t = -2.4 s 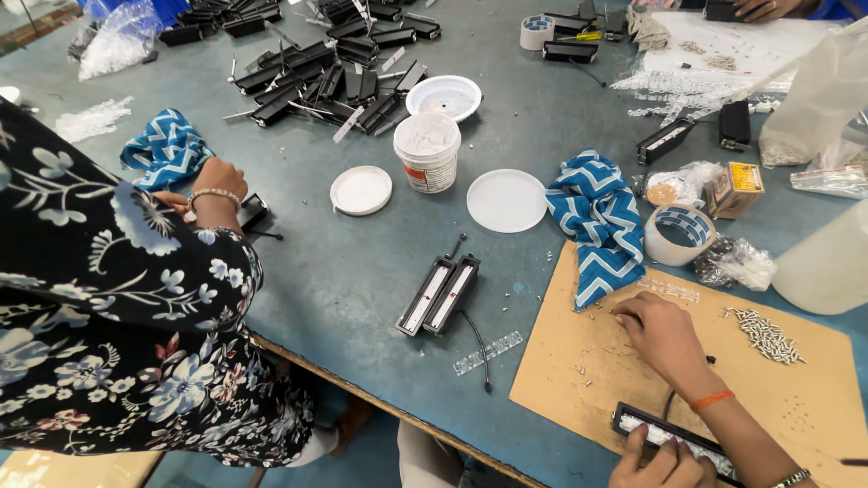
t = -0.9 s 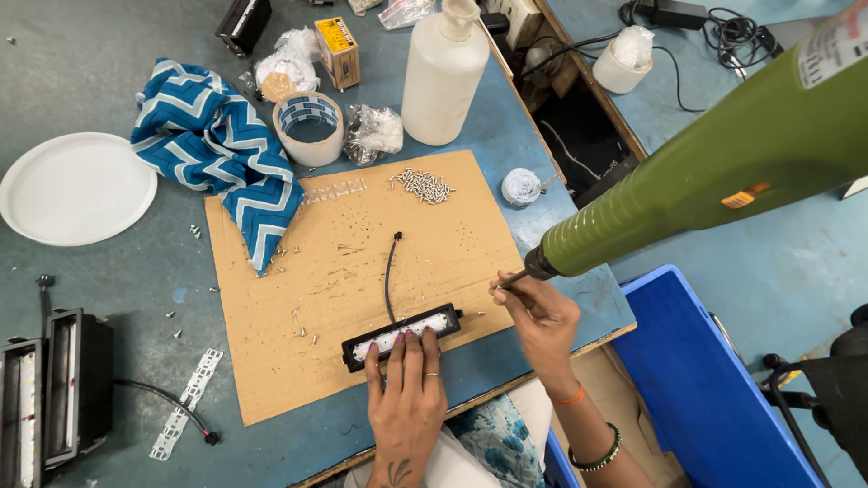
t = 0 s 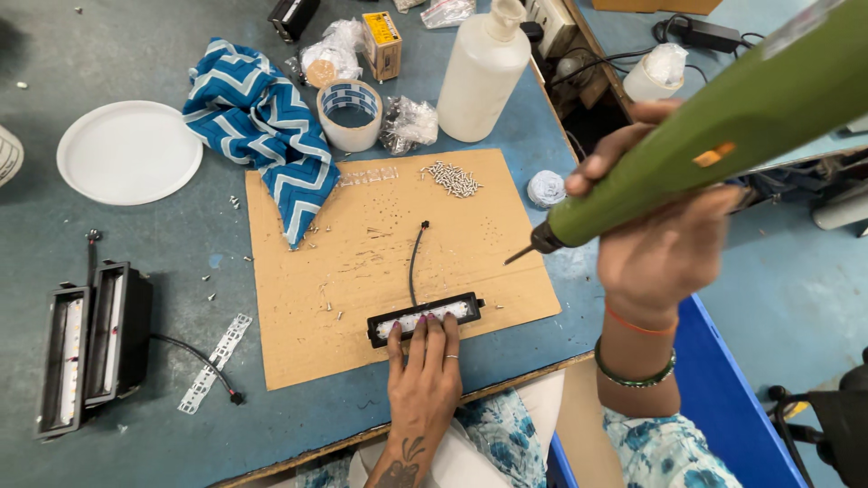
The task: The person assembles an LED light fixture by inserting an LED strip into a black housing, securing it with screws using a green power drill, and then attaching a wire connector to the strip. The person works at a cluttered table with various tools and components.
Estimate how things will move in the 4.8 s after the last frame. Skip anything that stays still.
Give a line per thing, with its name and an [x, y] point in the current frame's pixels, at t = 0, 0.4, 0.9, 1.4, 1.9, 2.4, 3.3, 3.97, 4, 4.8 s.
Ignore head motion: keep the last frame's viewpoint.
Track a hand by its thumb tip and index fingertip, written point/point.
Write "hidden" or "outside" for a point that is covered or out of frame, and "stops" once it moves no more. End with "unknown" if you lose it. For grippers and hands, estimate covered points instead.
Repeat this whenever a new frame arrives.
green electric screwdriver: [705, 142] [736, 216] [720, 282] [704, 296] [704, 297] [687, 308] [723, 261] [703, 274] [703, 274] [683, 276]
right hand: [741, 196]/[640, 135] outside/[751, 174] [824, 365]/[668, 255] [777, 379]/[644, 263] [747, 374]/[633, 267] [669, 355]/[589, 269] [807, 345]/[662, 245] [731, 343]/[616, 246] [729, 342]/[615, 246] [701, 334]/[585, 254]

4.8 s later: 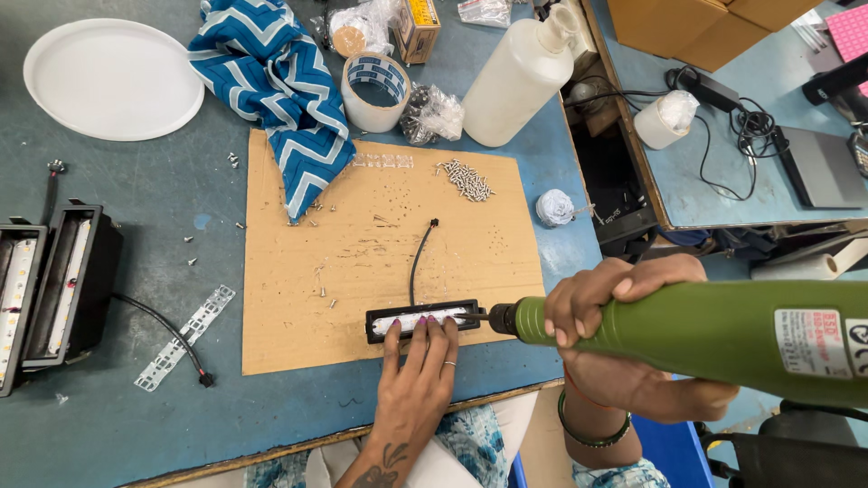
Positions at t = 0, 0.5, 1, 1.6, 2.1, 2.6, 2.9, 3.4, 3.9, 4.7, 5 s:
green electric screwdriver: [698, 329] [688, 323] [694, 302] [748, 308] [747, 261] [762, 156] stops
small silver screw: [497, 318] [497, 318] [497, 318] [497, 318] [497, 318] [497, 318] [497, 318] [497, 318] [502, 314] [519, 295] [512, 273]
right hand: [748, 398]/[628, 294] [730, 398]/[619, 291] [719, 371]/[625, 284] [840, 399]/[725, 274] [672, 287]/[701, 217] [529, 256]/[521, 237] [505, 249]/[496, 236] [517, 309]/[511, 295] [514, 317]/[504, 299] [521, 298]/[523, 284] [518, 274]/[526, 250]

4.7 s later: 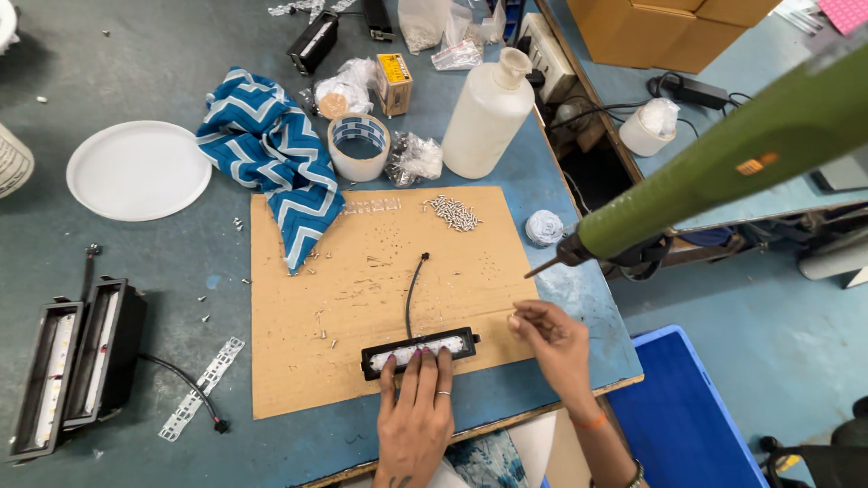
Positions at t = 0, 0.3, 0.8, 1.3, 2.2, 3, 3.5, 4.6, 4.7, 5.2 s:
green electric screwdriver: [726, 152] [726, 152] [726, 152] [726, 152] [726, 152] [728, 192] [743, 262] [692, 348] [691, 347] [677, 351]
small silver screw: [514, 316] [503, 296] [489, 309] [513, 338] [490, 322] [512, 302] [510, 325] [450, 341] [449, 341] hidden
right hand: [513, 318]/[514, 304] [505, 296]/[511, 272] [496, 315]/[495, 297] [521, 345]/[518, 326] [493, 324]/[495, 308] [608, 281]/[596, 235] outside/[746, 226] [807, 422]/[653, 311] [807, 423]/[653, 310] [770, 418]/[629, 308]

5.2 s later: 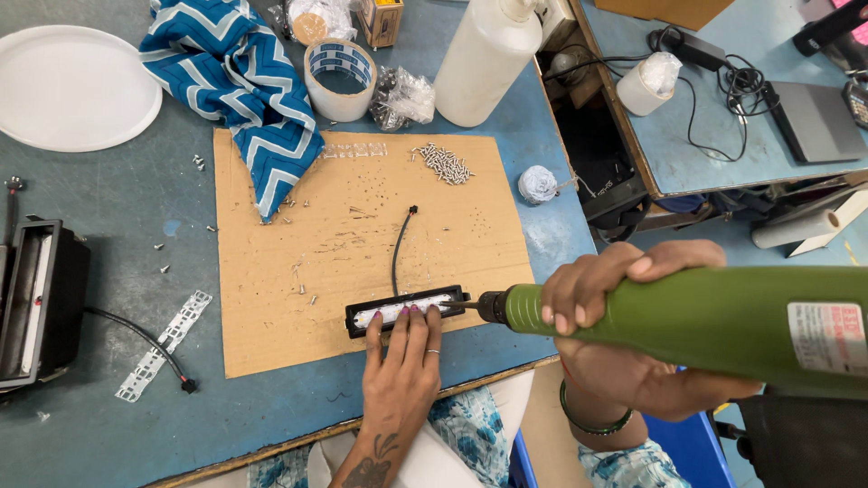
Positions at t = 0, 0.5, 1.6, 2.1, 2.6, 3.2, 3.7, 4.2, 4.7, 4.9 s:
green electric screwdriver: [692, 320] [673, 316] [734, 270] [731, 289] [701, 284] [687, 263] [684, 238] [682, 238] [734, 290] [740, 319]
small silver screw: hidden hidden hidden hidden hidden hidden hidden [447, 155] [372, 297] [418, 350]
left hand: [419, 348]/[428, 309] [423, 349]/[424, 307] [422, 350]/[428, 309] [411, 341]/[381, 313] [400, 336]/[357, 296] [377, 231]/[379, 223] [447, 183]/[448, 177] [443, 156]/[428, 158] [357, 305]/[356, 285] [407, 354]/[415, 342]
right hand: [786, 390]/[642, 274] [712, 372]/[599, 267] [854, 364]/[691, 253] outside/[725, 252] [809, 326]/[693, 239] [759, 305]/[658, 236] [744, 295]/[652, 217] [742, 304]/[643, 228] outside/[716, 277] outside/[773, 310]

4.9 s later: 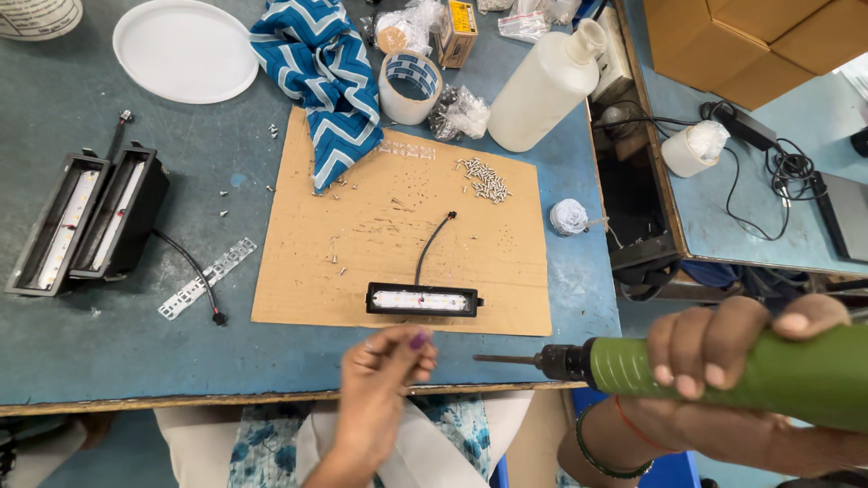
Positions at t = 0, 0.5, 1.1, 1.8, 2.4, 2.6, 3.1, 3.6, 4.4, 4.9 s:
green electric screwdriver: [746, 373] [723, 380] [713, 370] [697, 314] [688, 314] [685, 312] [668, 304] [634, 274] [712, 297] [751, 310]
small silver screw: [427, 336] [431, 350] [438, 351] [436, 302] [436, 297] [435, 296] hidden hidden hidden hidden
left hand: [417, 338]/[426, 329] [420, 329]/[425, 357] [427, 332]/[439, 363] [413, 333]/[405, 294] [407, 323]/[423, 298] [404, 324]/[423, 298] [405, 325]/[424, 298] [406, 322]/[422, 297] [406, 310]/[421, 280] [449, 219]/[454, 205]
right hand: outside/[772, 345] [848, 467]/[781, 352] outside/[770, 338] [806, 390]/[673, 283] [780, 387]/[657, 278] [773, 389]/[653, 279] [752, 376]/[640, 270] [714, 331]/[610, 239] [854, 366]/[713, 270] outside/[732, 279]

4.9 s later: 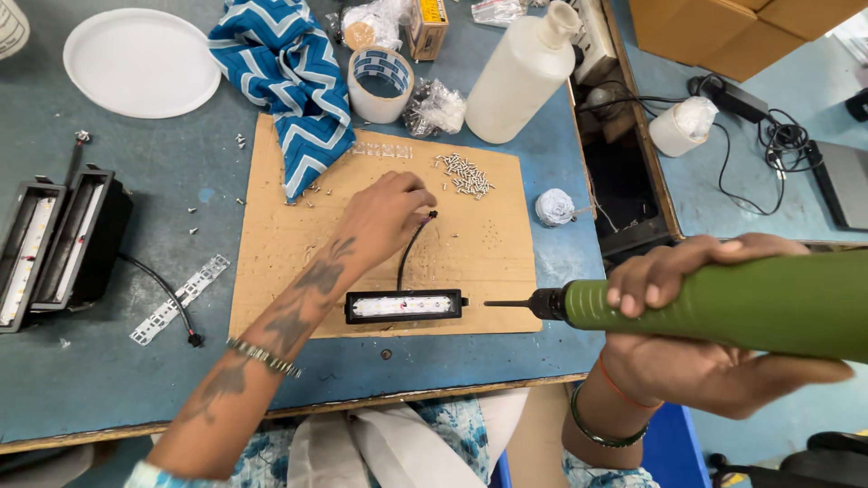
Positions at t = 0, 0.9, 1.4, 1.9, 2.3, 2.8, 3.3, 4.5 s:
green electric screwdriver: [732, 306] [748, 308] [766, 310] [771, 312] [787, 329] [739, 345] [714, 343] [664, 308]
small silver screw: hidden hidden hidden [445, 170] [410, 278] [418, 339] [414, 334] [383, 323]
left hand: [427, 220]/[431, 206] [444, 189]/[444, 183] [446, 192]/[438, 190] [450, 172]/[438, 167] [401, 283]/[401, 271] [406, 336]/[384, 321] [397, 337]/[377, 325] [388, 334]/[371, 289]
right hand: [858, 386]/[713, 273] [840, 382]/[720, 265] [843, 383]/[721, 260] [851, 393]/[714, 272] outside/[755, 313] outside/[726, 314] outside/[720, 310] [767, 392]/[623, 266]

